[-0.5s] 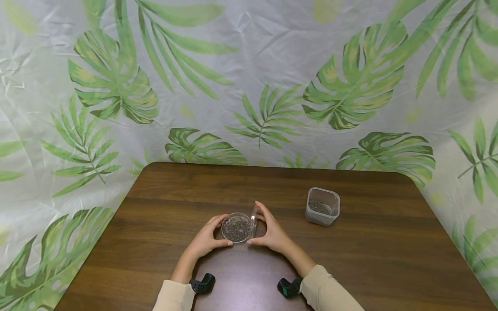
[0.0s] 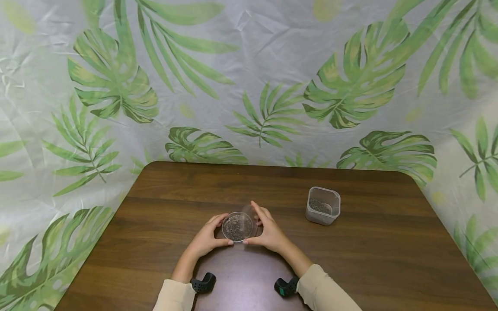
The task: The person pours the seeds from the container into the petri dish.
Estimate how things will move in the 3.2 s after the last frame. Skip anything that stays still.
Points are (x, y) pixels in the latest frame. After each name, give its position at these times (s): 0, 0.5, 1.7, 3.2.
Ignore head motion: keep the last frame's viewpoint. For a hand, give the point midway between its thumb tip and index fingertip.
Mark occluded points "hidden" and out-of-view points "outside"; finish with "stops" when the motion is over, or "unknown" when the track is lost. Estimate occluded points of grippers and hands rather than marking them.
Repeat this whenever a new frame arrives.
clear round petri dish lid: (247, 221) (244, 222) (238, 224) (236, 226)
right hand: (250, 220) (248, 221) (242, 224) (241, 225)

